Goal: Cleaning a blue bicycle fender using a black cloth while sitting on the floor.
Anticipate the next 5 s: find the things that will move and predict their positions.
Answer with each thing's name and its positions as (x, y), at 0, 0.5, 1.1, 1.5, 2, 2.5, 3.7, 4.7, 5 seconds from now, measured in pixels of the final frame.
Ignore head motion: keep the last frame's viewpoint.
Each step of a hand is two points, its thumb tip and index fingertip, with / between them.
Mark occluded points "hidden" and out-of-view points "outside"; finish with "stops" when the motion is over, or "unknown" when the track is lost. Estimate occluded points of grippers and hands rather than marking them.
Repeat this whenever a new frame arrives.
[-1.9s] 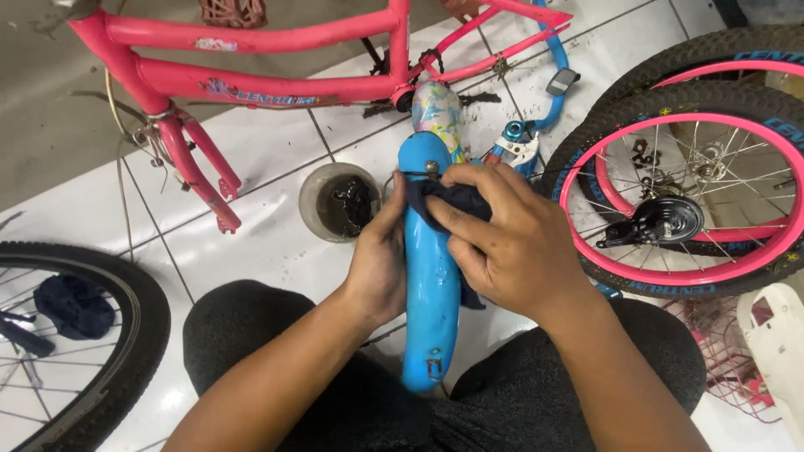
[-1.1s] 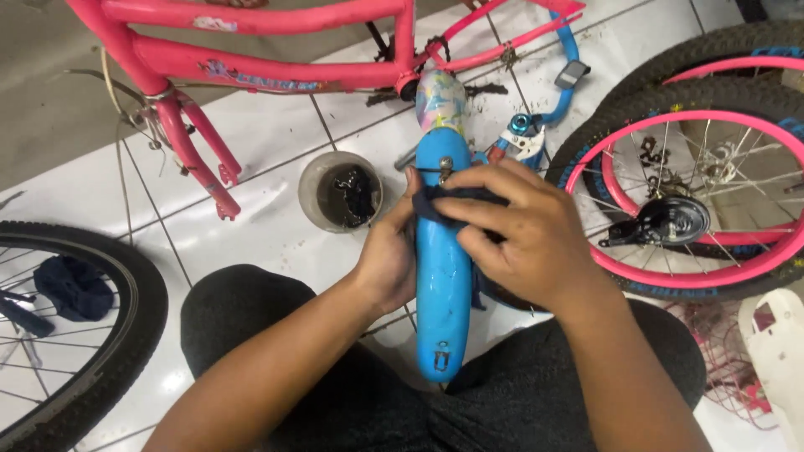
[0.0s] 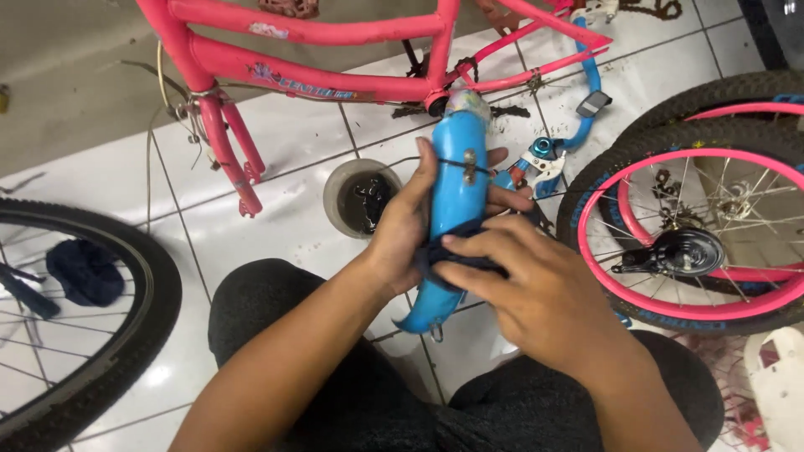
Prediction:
blue bicycle fender with wire stay: (452, 236) (432, 208) (417, 185) (422, 196) (421, 208) (414, 211) (417, 199) (404, 188) (391, 168)
black cloth: (460, 254) (464, 215) (434, 240) (437, 233) (456, 190) (456, 184) (484, 150) (431, 198) (414, 200)
left hand: (415, 140)/(507, 156) (371, 110)/(475, 112) (323, 103)/(422, 60) (344, 120)/(443, 84) (338, 99)/(453, 93) (356, 98)/(461, 105) (334, 115)/(421, 111) (322, 105)/(421, 100) (277, 88)/(377, 61)
right hand: (485, 293)/(442, 267) (481, 236)/(451, 225) (422, 262)/(418, 237) (427, 249)/(414, 225) (454, 225)/(446, 204) (447, 221)/(441, 188) (473, 171)/(473, 125) (391, 298)/(390, 267) (383, 265)/(390, 219)

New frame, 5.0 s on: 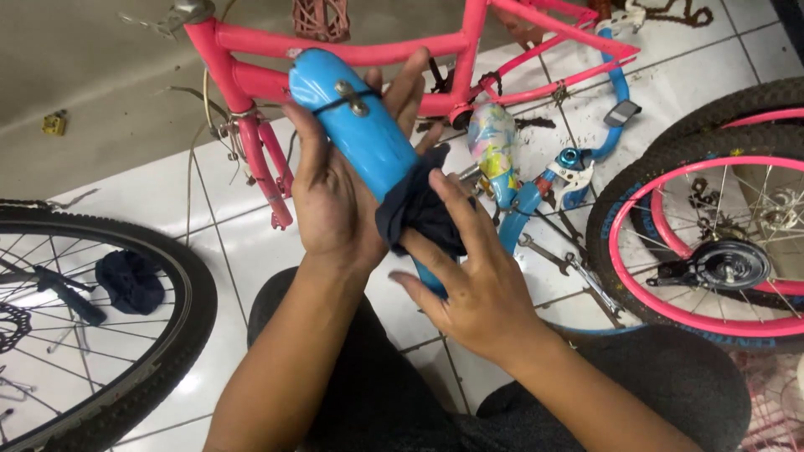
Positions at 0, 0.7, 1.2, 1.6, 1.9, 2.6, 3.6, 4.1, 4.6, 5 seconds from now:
blue bicycle fender with wire stay: (397, 180) (367, 181) (348, 187) (361, 169) (359, 158) (366, 151) (381, 168) (352, 164) (352, 166) (336, 171)
black cloth: (422, 210) (405, 223) (413, 235) (409, 229) (412, 207) (409, 207) (416, 226) (389, 218) (384, 200) (424, 194)
left hand: (288, 107)/(382, 78) (334, 128)/(343, 70) (287, 116)/(344, 88) (294, 128)/(405, 89) (298, 137)/(414, 128) (297, 117)/(400, 114) (318, 137)/(431, 125) (281, 135)/(392, 127) (286, 135)/(389, 139) (256, 129)/(364, 123)
right hand: (393, 275)/(398, 229) (383, 303)/(382, 239) (392, 295)/(389, 239) (381, 304)/(383, 248) (366, 302)/(388, 221) (372, 301)/(389, 229) (373, 322)/(390, 249) (395, 294)/(380, 241) (393, 258)/(386, 212) (533, 188)/(418, 178)

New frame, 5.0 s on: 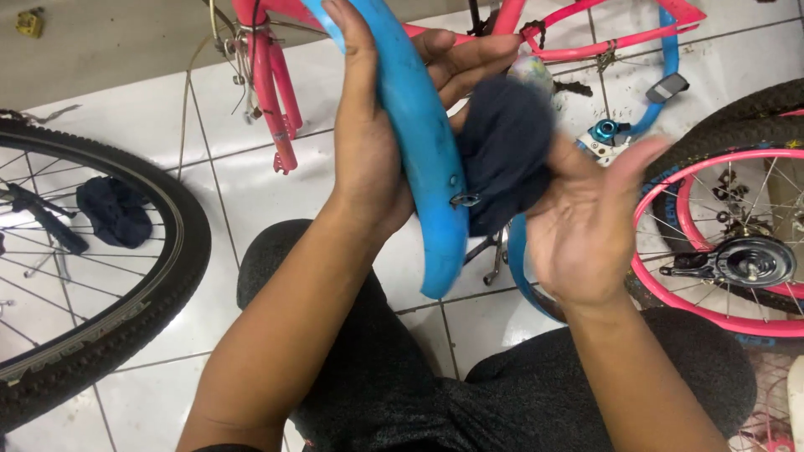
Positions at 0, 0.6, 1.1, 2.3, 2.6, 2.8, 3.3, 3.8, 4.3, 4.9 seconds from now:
blue bicycle fender with wire stay: (415, 107) (379, 97) (375, 99) (374, 95) (379, 101) (414, 113) (427, 96) (398, 86) (392, 79) (395, 75)
black cloth: (502, 151) (459, 210) (463, 205) (446, 235) (454, 238) (480, 236) (488, 223) (497, 241) (465, 201) (554, 165)
left hand: (328, 37)/(458, 50) (281, 24)/(395, 46) (273, 39)/(397, 50) (278, 61)/(382, 47) (268, 56)/(381, 59) (316, 60)/(429, 51) (354, 70)/(481, 51) (313, 34)/(432, 28) (305, 49)/(432, 27) (293, 36)/(429, 35)
right hand: (645, 158)/(496, 131) (519, 331)/(443, 207) (430, 365)/(412, 235) (429, 232)/(432, 197) (423, 250)/(431, 214) (443, 250)/(471, 201) (451, 240)/(492, 182) (479, 233)/(481, 166) (435, 237)/(467, 167) (544, 196)/(597, 118)

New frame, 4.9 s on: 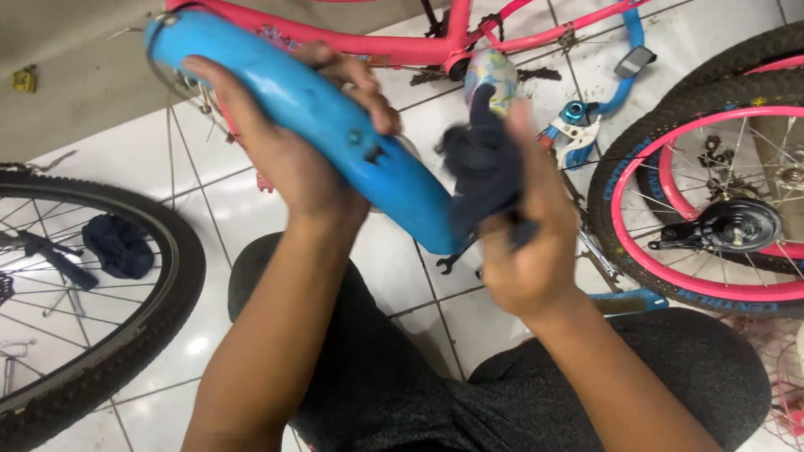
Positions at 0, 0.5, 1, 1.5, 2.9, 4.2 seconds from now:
blue bicycle fender with wire stay: (305, 107) (292, 100) (303, 94) (308, 97) (477, 161) (500, 211)
black cloth: (484, 169) (425, 211) (422, 221) (425, 218) (525, 197) (492, 176)
left hand: (195, 86)/(334, 65) (201, 113)/(349, 62) (206, 94)/(345, 52) (203, 96)/(360, 59) (472, 124)/(487, 195) (456, 225)/(495, 231)
right hand: (480, 200)/(515, 120) (426, 228)/(432, 157) (422, 234)/(434, 167) (424, 233)/(437, 159) (563, 168)/(566, 109) (532, 205)/(480, 171)

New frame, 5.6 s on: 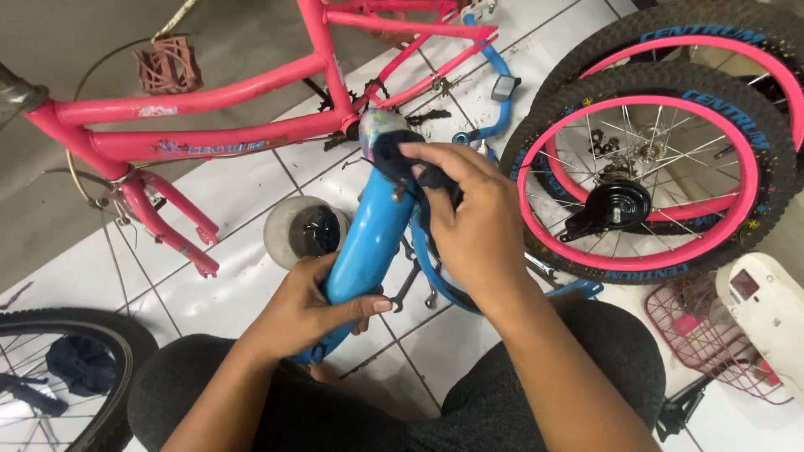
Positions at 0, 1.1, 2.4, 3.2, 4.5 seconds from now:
blue bicycle fender with wire stay: (369, 249) (349, 251) (343, 241) (339, 216) (340, 215)
black cloth: (407, 161) (356, 184) (358, 178) (356, 197) (360, 223)
left hand: (384, 312)/(376, 290) (277, 256)/(367, 271) (243, 231)/(370, 254) (237, 190)/(374, 195) (261, 193)/(363, 194)
right hand: (430, 188)/(407, 151) (401, 216)/(351, 182) (410, 206)/(345, 177) (365, 211)/(352, 183) (365, 235)/(356, 212)

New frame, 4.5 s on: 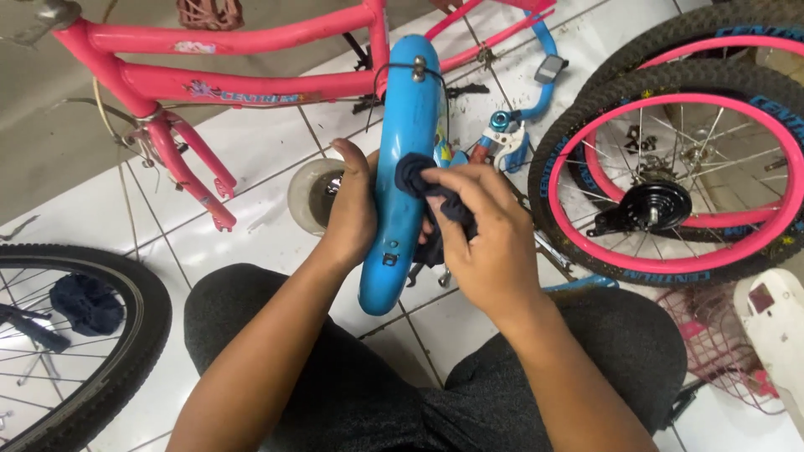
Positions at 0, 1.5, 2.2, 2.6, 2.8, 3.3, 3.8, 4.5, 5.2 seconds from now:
blue bicycle fender with wire stay: (403, 178) (417, 203) (410, 183) (419, 197) (416, 202) (420, 200) (425, 192) (420, 195) (415, 194)
black cloth: (430, 188) (445, 188) (423, 202) (429, 214) (430, 198) (432, 202) (428, 205) (426, 186) (428, 178)
left hand: (335, 142)/(422, 160) (392, 160)/(417, 185) (363, 125)/(434, 150) (371, 141)/(441, 163) (368, 144)/(441, 159) (372, 147)/(443, 161) (374, 135)/(450, 161) (374, 128)/(442, 165) (364, 114)/(442, 170)
right hand: (432, 203)/(428, 177) (430, 207)/(447, 171) (439, 233)/(420, 200) (448, 239)/(423, 213) (454, 224)/(430, 193) (458, 230)/(434, 198) (450, 241)/(431, 204) (444, 222)/(430, 186) (448, 207)/(427, 175)

